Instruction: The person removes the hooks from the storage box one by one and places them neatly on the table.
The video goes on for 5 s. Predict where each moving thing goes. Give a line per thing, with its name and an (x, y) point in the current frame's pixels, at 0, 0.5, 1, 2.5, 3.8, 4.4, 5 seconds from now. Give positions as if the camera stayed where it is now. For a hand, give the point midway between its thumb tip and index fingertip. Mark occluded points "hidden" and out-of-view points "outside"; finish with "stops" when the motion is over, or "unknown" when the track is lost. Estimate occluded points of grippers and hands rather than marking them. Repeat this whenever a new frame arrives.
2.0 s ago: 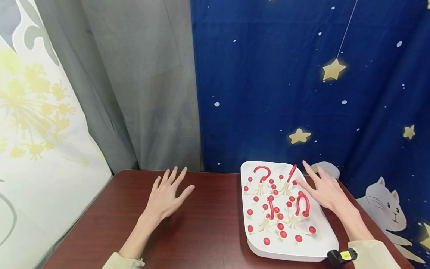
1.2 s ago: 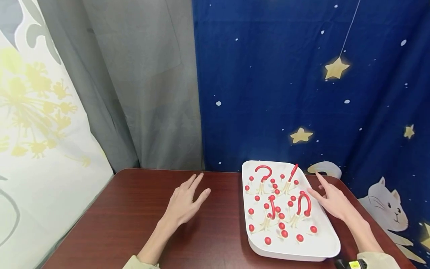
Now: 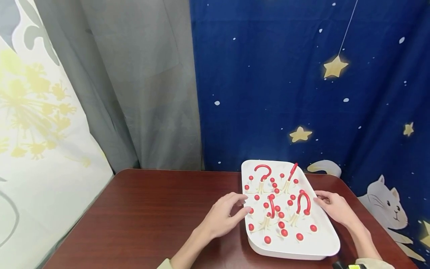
red and cream multi-prong hook: (268, 217) (268, 217) (262, 214) (235, 183) (214, 179) stops
left hand: (246, 205) (263, 214) (262, 213) (234, 179) (209, 170) stops

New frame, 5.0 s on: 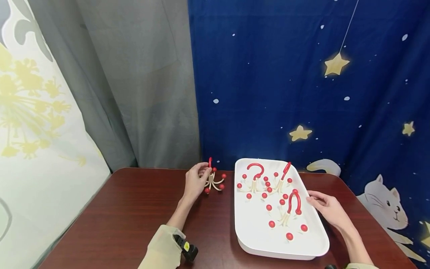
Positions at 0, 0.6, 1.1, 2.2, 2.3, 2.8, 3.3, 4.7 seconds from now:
red and cream multi-prong hook: (254, 182) (254, 182) (254, 182) (254, 182) (254, 182) (254, 183) (254, 182) (240, 170)
left hand: (206, 167) (210, 162) (222, 161) (243, 166) (245, 166) (249, 169) (250, 169) (235, 154)

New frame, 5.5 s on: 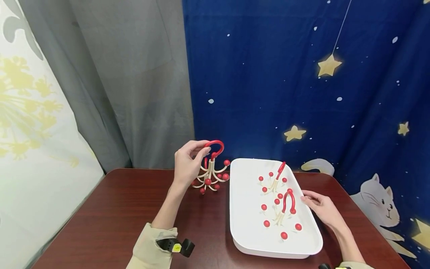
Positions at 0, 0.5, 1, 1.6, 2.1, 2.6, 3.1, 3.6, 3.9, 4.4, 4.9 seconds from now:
red and cream multi-prong hook: (212, 164) (196, 165) (182, 170) (173, 176) (173, 179) stops
left hand: (206, 146) (190, 148) (175, 153) (166, 162) (163, 167) (162, 166) (161, 166) (157, 164) (157, 161) (166, 156) (183, 161)

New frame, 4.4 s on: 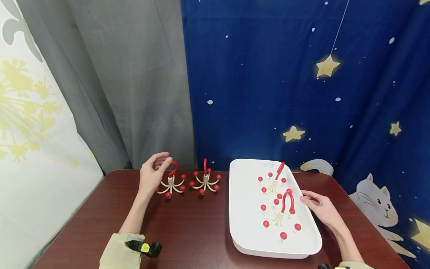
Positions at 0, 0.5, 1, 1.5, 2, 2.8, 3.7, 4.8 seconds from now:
left hand: (166, 157) (182, 161) (203, 168) (221, 175) (239, 184) (272, 200) (290, 210) (286, 204)

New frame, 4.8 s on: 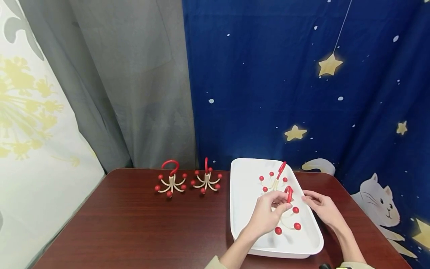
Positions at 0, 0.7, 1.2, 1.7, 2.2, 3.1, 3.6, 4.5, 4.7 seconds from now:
red and cream multi-prong hook: (281, 210) (267, 203) (249, 199) (228, 196) (211, 194) (182, 194) (168, 199) (161, 209) (161, 210)
left hand: (288, 203) (271, 193) (252, 189) (227, 186) (206, 184) (173, 186) (159, 189) (151, 200) (151, 202)

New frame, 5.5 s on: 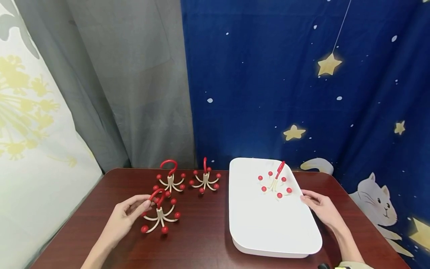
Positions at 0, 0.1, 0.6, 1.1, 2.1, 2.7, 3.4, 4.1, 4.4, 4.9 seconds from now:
left hand: (146, 201) (145, 198) (141, 185) (150, 180) (194, 181) (218, 180) (240, 173) (255, 166) (265, 167) (273, 171)

